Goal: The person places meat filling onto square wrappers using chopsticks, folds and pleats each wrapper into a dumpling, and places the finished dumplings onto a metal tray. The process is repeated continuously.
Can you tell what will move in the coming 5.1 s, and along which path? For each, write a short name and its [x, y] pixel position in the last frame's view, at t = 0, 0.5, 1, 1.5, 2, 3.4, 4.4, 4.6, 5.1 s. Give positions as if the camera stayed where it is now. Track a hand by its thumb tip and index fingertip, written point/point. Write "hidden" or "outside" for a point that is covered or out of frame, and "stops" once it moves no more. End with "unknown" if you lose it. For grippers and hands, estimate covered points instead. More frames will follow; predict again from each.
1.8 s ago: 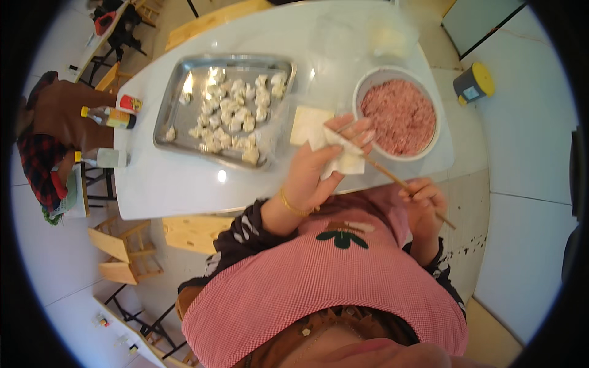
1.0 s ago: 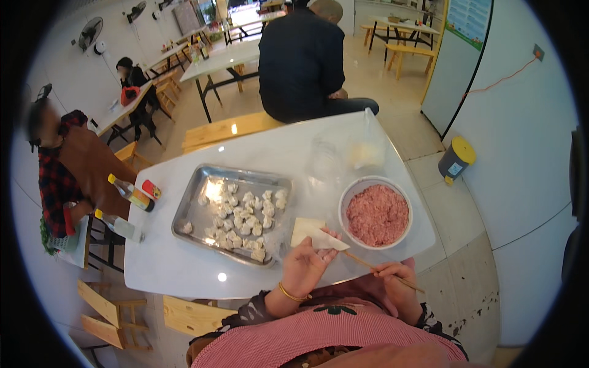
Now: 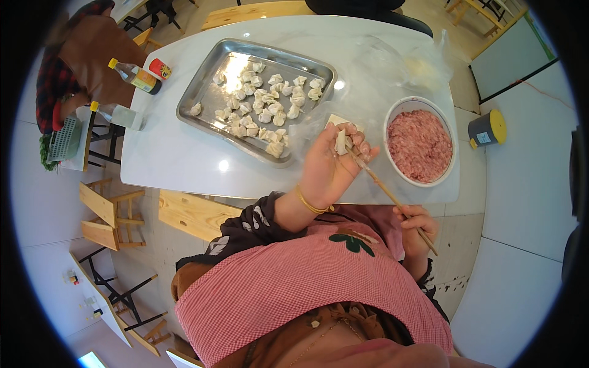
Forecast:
wooden chopstick: [392, 198] [419, 193] [425, 190] [424, 190] [443, 200] [436, 199] [426, 201] [424, 203] [420, 201]
wonton wrapper folded into a dumpling: [341, 142] [255, 109] [202, 94] stops
wonton wrapper folded into a dumpling: hidden hidden hidden [344, 137] [345, 131] [386, 155] [382, 164] [380, 163] [380, 148]
left hand: [342, 131]/[346, 132] [292, 128]/[294, 119] [294, 128]/[294, 122] [334, 150]/[335, 145] [319, 115]/[344, 112] [366, 134]/[396, 134] [376, 154]/[394, 140] [385, 161]/[397, 136] [377, 145]/[384, 137]
right hand: [400, 218]/[401, 226] [434, 222]/[433, 227] [440, 217]/[436, 215] [444, 218]/[434, 211] [466, 214]/[447, 207] [463, 221]/[450, 214] [453, 219]/[449, 213] [451, 227]/[445, 220] [439, 228]/[433, 221]

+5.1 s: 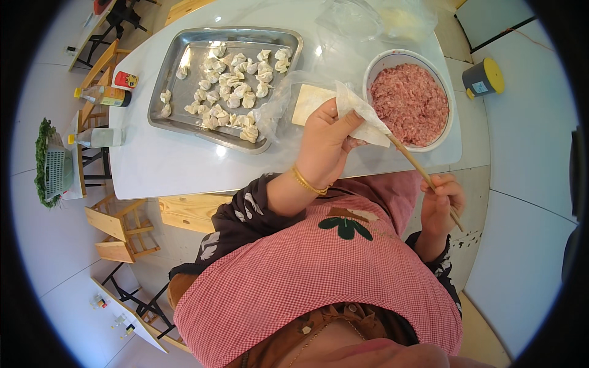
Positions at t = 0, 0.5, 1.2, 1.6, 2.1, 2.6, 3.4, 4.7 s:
wooden chopstick: [419, 168] [406, 168] [405, 165] [421, 154] [439, 149] [440, 151] [422, 147] [435, 137]
wonton wrapper folded into a dumpling: [363, 116] [348, 115] [331, 105] [295, 95] [218, 86] [169, 85] stops
square wonton wrapper: hidden hidden hidden hidden [317, 107] [317, 107] [320, 106] [391, 148]
left hand: [358, 113]/[366, 102] [321, 87]/[356, 98] [329, 100]/[329, 86] [293, 92]/[304, 94] [195, 80]/[192, 69] [317, 125]/[318, 117] [316, 122]/[317, 118] [364, 126]/[390, 121]
right hand: [444, 198]/[436, 190] [414, 194]/[414, 198] [417, 187]/[418, 194] [446, 195]/[444, 195] [457, 185]/[455, 181] [463, 186]/[459, 176] [450, 178]/[444, 171] [413, 148]/[422, 137]

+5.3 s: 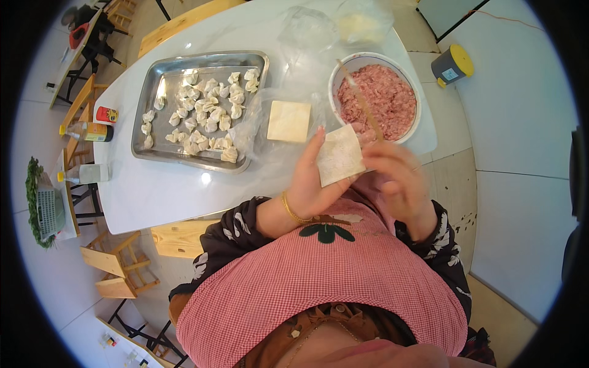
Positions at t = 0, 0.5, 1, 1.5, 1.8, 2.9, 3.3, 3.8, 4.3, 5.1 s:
wooden chopstick: [373, 121] [390, 143] [392, 156] [408, 148] [414, 135] [419, 158] [409, 154] [405, 161] [395, 168] [390, 161]
square wonton wrapper: [340, 155] [314, 147] [311, 148] [313, 129] [313, 128] [345, 122] [346, 131] [341, 130] [346, 133] [341, 113]
left hand: [318, 130]/[357, 128] [297, 130]/[324, 124] [289, 129]/[318, 125] [292, 116]/[316, 104] [289, 116]/[311, 103] [312, 98]/[347, 93] [311, 104]/[350, 93] [344, 130]/[352, 97] [321, 127]/[315, 91] [288, 113]/[306, 97]
right hand: [381, 184]/[373, 162] [398, 142]/[385, 140] [401, 155]/[387, 157] [435, 155]/[420, 157] [444, 152]/[433, 150] [453, 188]/[441, 189] [439, 171]/[430, 176] [445, 188]/[432, 189] [409, 179]/[403, 181] [412, 180]/[403, 182]

